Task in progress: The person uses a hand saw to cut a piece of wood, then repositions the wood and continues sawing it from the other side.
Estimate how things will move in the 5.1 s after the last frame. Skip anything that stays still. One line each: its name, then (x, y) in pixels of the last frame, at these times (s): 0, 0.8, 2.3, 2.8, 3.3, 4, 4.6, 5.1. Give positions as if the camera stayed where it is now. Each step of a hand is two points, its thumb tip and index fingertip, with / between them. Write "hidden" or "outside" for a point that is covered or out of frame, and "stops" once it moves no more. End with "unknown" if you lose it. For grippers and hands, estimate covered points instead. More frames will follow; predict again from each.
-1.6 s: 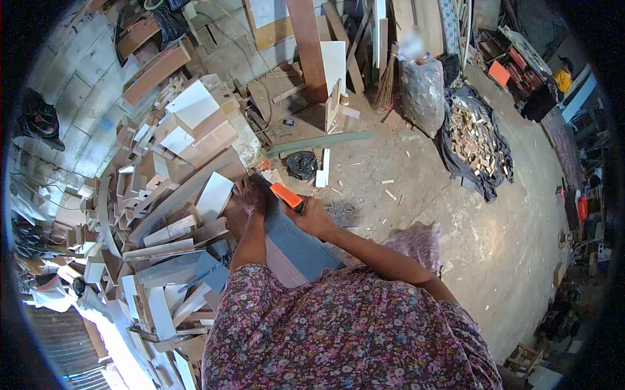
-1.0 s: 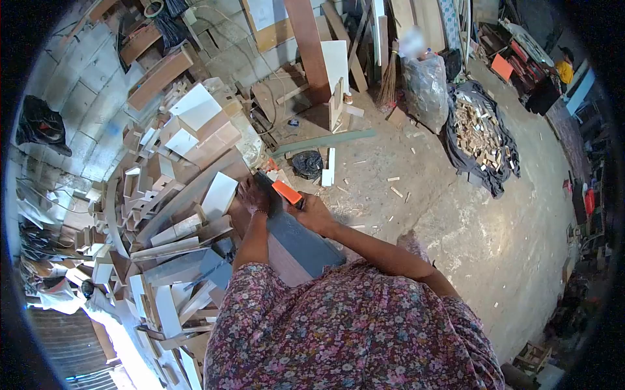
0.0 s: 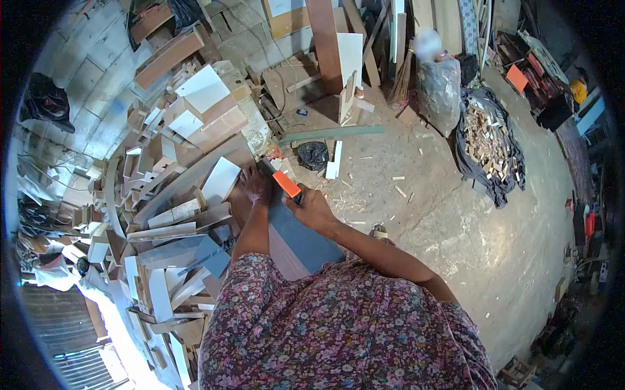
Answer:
hand saw with orange handle: (282, 180) (290, 188) (285, 189) (282, 201) (284, 199) (280, 190) (291, 205) (284, 193)
right hand: (285, 198)/(295, 191) (293, 208)/(303, 198) (289, 211)/(299, 200) (287, 224)/(296, 217) (290, 226)/(300, 215) (286, 211)/(292, 202) (302, 222)/(306, 212) (293, 211)/(297, 202)

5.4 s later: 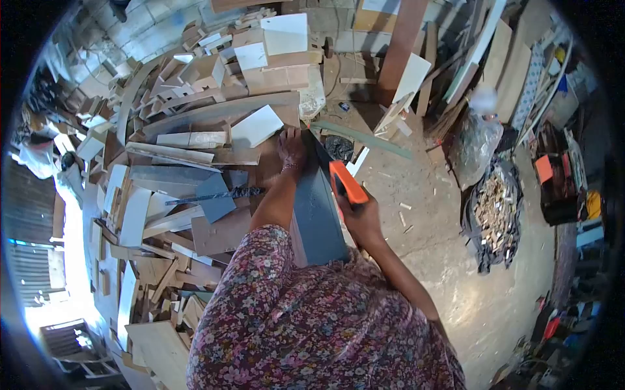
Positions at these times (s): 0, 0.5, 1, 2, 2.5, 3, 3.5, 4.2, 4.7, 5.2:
hand saw with orange handle: (336, 173) (331, 166) (340, 173) (334, 154) (330, 155) (341, 171) (334, 158) (342, 181) (332, 159) (332, 154)
left hand: (299, 141)/(299, 133) (296, 135)/(296, 123) (298, 138)/(298, 129) (298, 139)/(299, 127) (300, 141)/(300, 128) (298, 138)/(298, 127) (298, 136)/(299, 126) (304, 156)/(297, 140) (302, 153)/(297, 138) (304, 142)/(298, 127)
right hand: (340, 196)/(345, 193) (330, 183)/(337, 178) (338, 202)/(346, 196) (332, 172)/(340, 170) (329, 178)/(339, 174) (341, 194)/(349, 192) (332, 175)/(340, 172) (349, 204)/(354, 196) (328, 167)/(333, 166) (327, 169)/(334, 168)

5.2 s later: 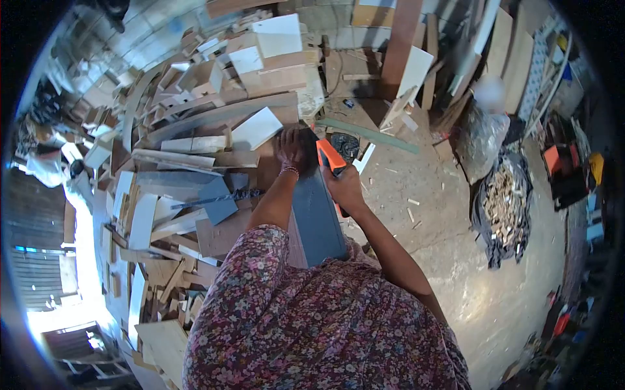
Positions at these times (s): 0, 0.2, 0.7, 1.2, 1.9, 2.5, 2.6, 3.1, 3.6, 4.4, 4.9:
hand saw with orange handle: (327, 154) (326, 153) (327, 153) (325, 155) (324, 153) (325, 149) (327, 166) (328, 172) (335, 181) (329, 177) (324, 166)
right hand: (323, 170)/(330, 167) (319, 168)/(329, 162) (323, 168)/(331, 167) (318, 173)/(332, 170) (319, 171)/(330, 165) (318, 166)/(328, 161) (324, 189)/(332, 183) (329, 194)/(336, 191) (336, 208)/(343, 206) (329, 209)/(337, 205) (321, 189)/(327, 186)

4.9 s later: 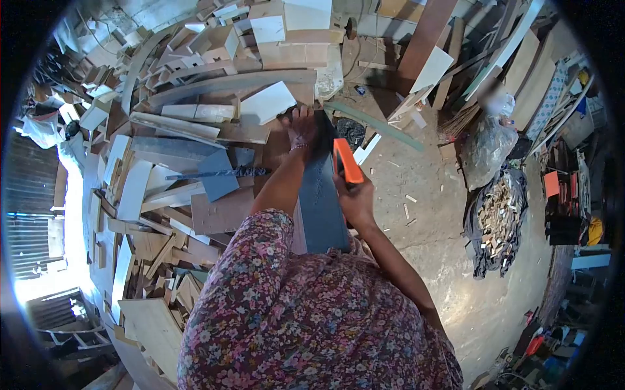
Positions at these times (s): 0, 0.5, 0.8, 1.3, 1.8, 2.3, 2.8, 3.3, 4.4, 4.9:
hand saw with orange handle: (342, 154) (350, 151) (365, 180) (341, 142) (349, 181) (342, 141) (348, 178) (340, 150) (338, 169) (339, 167)
right hand: (335, 178)/(342, 175) (346, 174)/(350, 172) (361, 212)/(366, 210) (337, 162)/(343, 157) (346, 217)/(354, 212) (335, 161)/(342, 155) (349, 213)/(353, 214) (336, 176)/(342, 174) (337, 202)/(341, 202) (340, 198)/(344, 201)

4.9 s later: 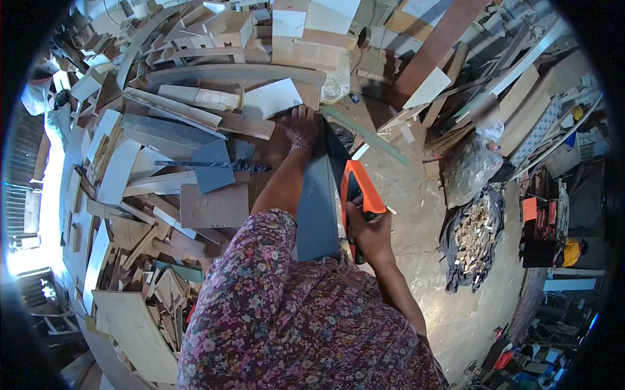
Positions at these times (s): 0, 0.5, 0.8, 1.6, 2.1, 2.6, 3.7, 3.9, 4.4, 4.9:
hand saw with orange handle: (351, 174) (341, 151) (348, 178) (344, 161) (379, 190) (412, 218) (421, 170) (422, 165) (429, 155) (442, 155)
long blue-gray wooden board: (317, 186) (316, 182) (317, 186) (317, 185) (313, 189) (310, 191) (316, 185) (315, 185) (328, 182) (336, 177)
left hand: (309, 118)/(310, 113) (312, 116)/(310, 111) (311, 118)/(311, 113) (317, 118)/(314, 114) (310, 121)/(311, 113) (309, 127)/(306, 113) (339, 175)/(306, 146) (335, 175)/(303, 150) (348, 180)/(319, 149) (356, 183)/(327, 152)
right hand: (348, 205)/(351, 209) (336, 170)/(339, 172) (344, 211)/(348, 213) (334, 183)/(337, 184) (374, 228)/(377, 223) (412, 263)/(415, 256) (424, 219)/(426, 214) (427, 211)/(427, 210) (440, 200)/(439, 202) (459, 201)/(452, 202)

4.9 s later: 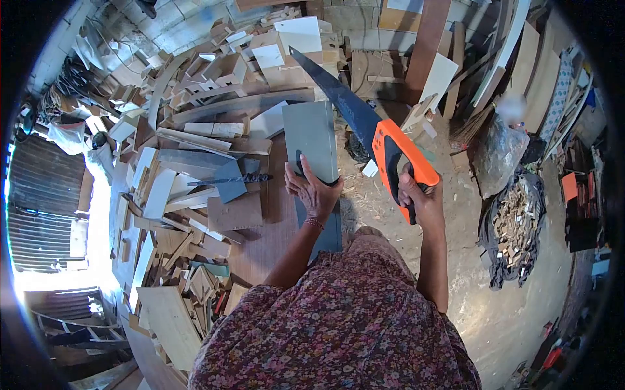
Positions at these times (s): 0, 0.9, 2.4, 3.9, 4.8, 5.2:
hand saw with orange handle: (374, 134) (385, 179) hidden (342, 227) (346, 154) (344, 160)
long blue-gray wooden board: (315, 175) (324, 203) (322, 225) (315, 213) (316, 174) (319, 178)
left hand: (339, 178)/(301, 156) (343, 195)/(313, 173) (329, 210)/(312, 197) (317, 197)/(307, 183) (319, 162)/(309, 147) (318, 163)/(309, 149)
right hand: (402, 173)/(403, 176) (395, 214)/(397, 223) unknown

